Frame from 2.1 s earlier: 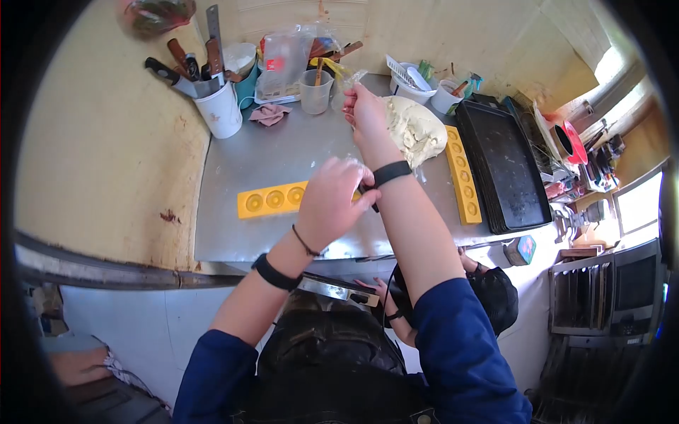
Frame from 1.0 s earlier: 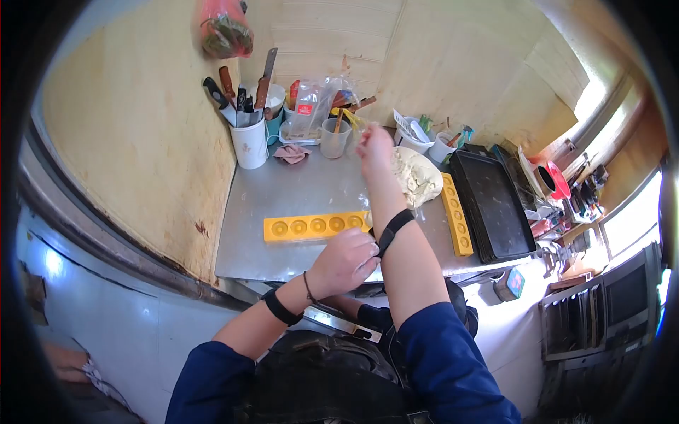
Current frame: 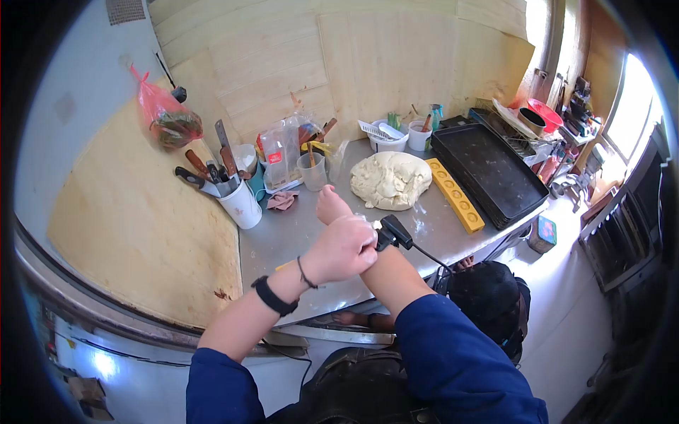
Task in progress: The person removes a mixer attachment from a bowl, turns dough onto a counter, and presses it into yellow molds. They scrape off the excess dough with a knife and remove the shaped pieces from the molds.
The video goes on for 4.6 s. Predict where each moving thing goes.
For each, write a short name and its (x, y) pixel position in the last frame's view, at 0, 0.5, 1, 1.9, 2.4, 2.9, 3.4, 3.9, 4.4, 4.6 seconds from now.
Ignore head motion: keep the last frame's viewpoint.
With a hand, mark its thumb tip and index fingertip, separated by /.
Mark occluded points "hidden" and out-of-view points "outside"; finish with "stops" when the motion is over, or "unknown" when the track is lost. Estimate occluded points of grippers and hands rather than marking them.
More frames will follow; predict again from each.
left hand: (369, 250)/(364, 246) (327, 221)/(325, 218) (264, 210)/(265, 212) (273, 209)/(272, 208) (233, 176)/(236, 178) (233, 187)/(236, 190) (228, 193)/(231, 196) (204, 193)/(213, 192) (199, 188)/(210, 182) (262, 185)/(251, 177)
right hand: (329, 208)/(331, 205) (322, 192)/(318, 186) (276, 240)/(280, 229) (261, 275)/(268, 271) (268, 270)/(275, 253) (279, 312)/(272, 291) (282, 308)/(276, 276) (273, 298)/(267, 297) (281, 302)/(274, 302) (279, 304)/(276, 306)

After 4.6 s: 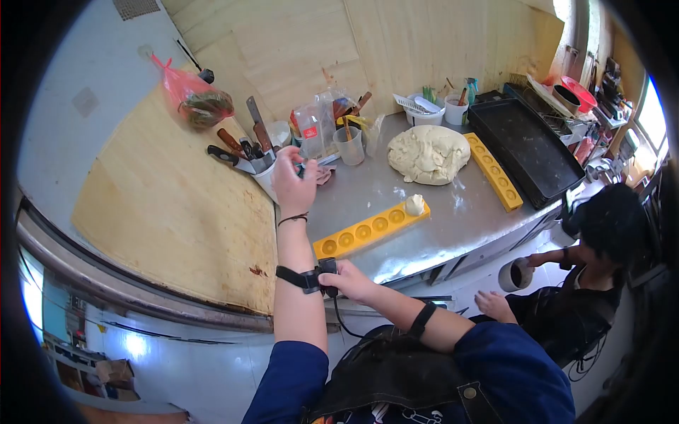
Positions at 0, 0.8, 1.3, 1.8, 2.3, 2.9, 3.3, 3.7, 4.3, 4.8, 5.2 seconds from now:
long yellow mold: (371, 229) (371, 229) (371, 229) (371, 229) (371, 229) (371, 229) (371, 229) (353, 248) stops
steel cabinet door: (366, 310) (366, 310) (366, 310) (366, 310) (402, 290) (391, 302) (381, 311) (386, 323) stops
small dough piece: (415, 205) (415, 205) (415, 205) (415, 205) (415, 205) (415, 205) (409, 207) (404, 217) (396, 233) stops
left hand: (299, 158)/(288, 151) (343, 215)/(343, 209) (348, 232)/(347, 227) (344, 259)/(334, 242) (355, 267)/(342, 244) (353, 322)/(352, 306) (338, 297)/(334, 279) (341, 250)/(333, 237) stops
right hand: (316, 280)/(313, 282) (318, 259)/(324, 249) (319, 281)/(322, 275) (417, 276)/(422, 276) (429, 316)/(430, 315) (418, 262)/(421, 266) (399, 195)/(403, 191) (386, 220)/(391, 221) (382, 207)/(388, 213) (395, 217)/(401, 219) (403, 175)/(412, 177)

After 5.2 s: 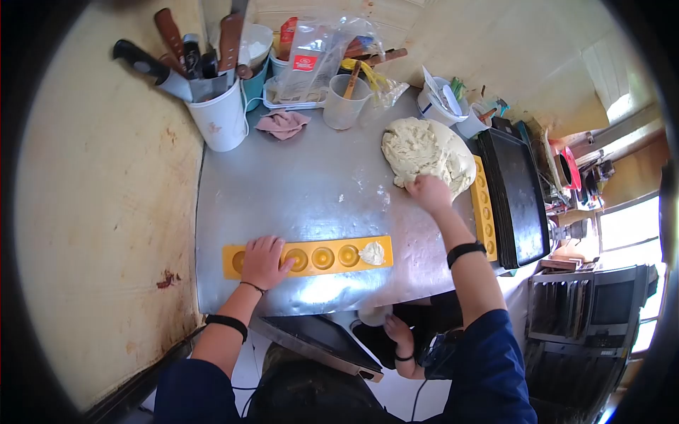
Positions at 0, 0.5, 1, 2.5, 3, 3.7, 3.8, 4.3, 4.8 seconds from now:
long yellow mold: (310, 258) (309, 260) (309, 257) (308, 257) (311, 253) (336, 232) stops
small dough piece: hidden hidden (398, 182) hidden (352, 252) (378, 226) stops
small dough piece: hidden hidden hidden hidden hidden hidden hidden (351, 205) (347, 218)
left hand: (291, 260)/(283, 243) (291, 260)/(285, 240) (289, 258)/(282, 241) (294, 260)/(282, 241) (293, 257)/(283, 238) (323, 227)/(312, 210) stops
right hand: (409, 187)/(415, 191) (423, 171)/(428, 164) (395, 169)/(391, 168) (322, 223)/(332, 231) (347, 226)/(353, 227) (390, 140)/(391, 134) (388, 136)/(390, 133) (355, 205)/(360, 199) (342, 229)/(349, 212)

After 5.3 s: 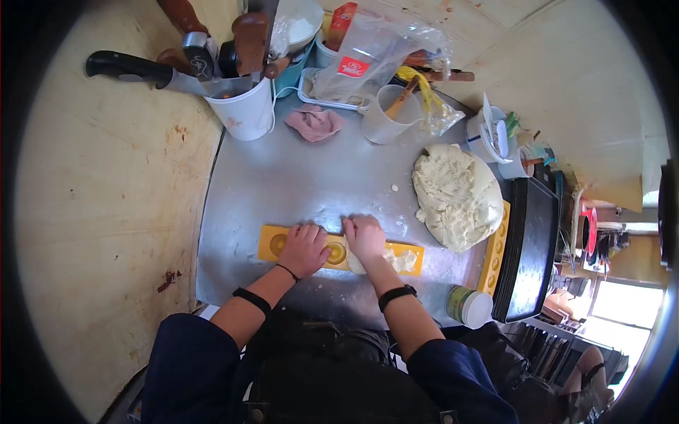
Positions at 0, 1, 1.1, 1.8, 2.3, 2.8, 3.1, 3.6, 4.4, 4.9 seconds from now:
long yellow mold: (341, 252) (349, 252) (350, 252) (344, 256) (334, 257) (324, 252) (346, 256) (352, 253) (344, 259) (341, 260)
small dough piece: hidden hidden hidden (360, 229) (329, 249) (323, 259) (336, 255) stops
small dough piece: hidden hidden hidden hidden hidden hidden hidden hidden (352, 225) (302, 246)
left hand: (328, 250)/(324, 233) (328, 249)/(323, 230) (327, 250)/(324, 231) (321, 244)/(320, 232) (296, 238)/(296, 230) (298, 237)/(297, 229) (297, 238)/(296, 229) (298, 240)/(298, 229) (294, 238)/(294, 230) (276, 233)/(277, 226)
right hand: (344, 220)/(352, 225) (415, 181)/(418, 169) (409, 180)/(411, 169) (351, 233)/(364, 224) (326, 256)/(336, 245) (316, 231)/(321, 224) (357, 198)/(358, 205) (432, 180)/(435, 174) (350, 215)/(346, 206) (299, 250)/(307, 239)

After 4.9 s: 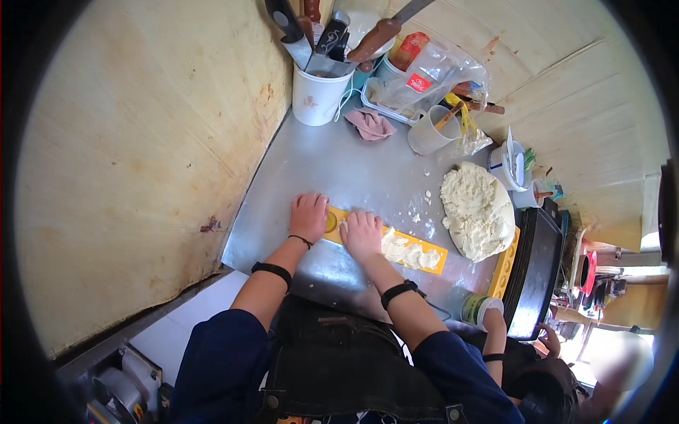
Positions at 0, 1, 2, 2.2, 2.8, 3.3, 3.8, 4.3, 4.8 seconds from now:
long yellow mold: (382, 241) (385, 241) (388, 245) (389, 245) (414, 247) (414, 247) (397, 241) stops
small dough piece: hidden hidden hidden hidden (399, 205) (366, 213) (317, 208) (342, 216) (335, 226)
left hand: (323, 209)/(326, 202) (325, 208)/(327, 204) (331, 208)/(328, 205) (330, 209)/(327, 206) (392, 184)/(410, 187) (357, 193)/(365, 200) (330, 208)/(328, 205) (349, 210)/(343, 197) (350, 199)/(340, 200)
right hand: (341, 230)/(350, 221) (358, 202)/(361, 211) (487, 197)/(492, 190) (487, 192)/(489, 187) (408, 203)/(406, 198) (386, 208)/(388, 186) (449, 231)/(451, 218) (430, 240)/(436, 231) (429, 239)/(432, 235)

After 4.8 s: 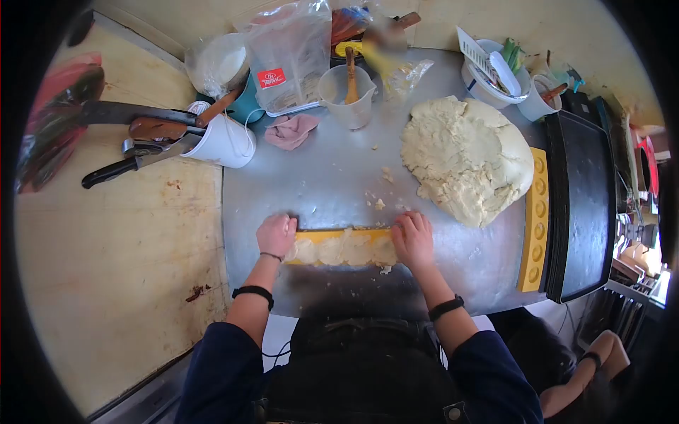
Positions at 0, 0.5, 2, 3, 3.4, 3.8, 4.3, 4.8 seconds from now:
long yellow mold: (343, 247) (337, 247) (342, 240) (272, 291) (293, 262) (315, 249) (315, 254) (259, 275)
long black-handled knife: (143, 160) (143, 160) (143, 160) (143, 160) (143, 160) (131, 156) (49, 328) (402, 284)
small dough piece: (290, 252) (279, 240) hidden hidden hidden hidden hidden hidden
left hand: (295, 220)/(287, 226) (278, 221)/(272, 224) (268, 236)/(259, 232) (239, 300)/(232, 288) (265, 263)/(255, 249) (279, 238)/(279, 237) (270, 241)/(273, 238) (226, 274)/(228, 269)
right hand: (394, 229)/(398, 221) (394, 231)/(396, 227) (479, 162)/(494, 135) (170, 154)/(183, 150) (143, 188)/(142, 177) (107, 169)/(120, 162) unknown

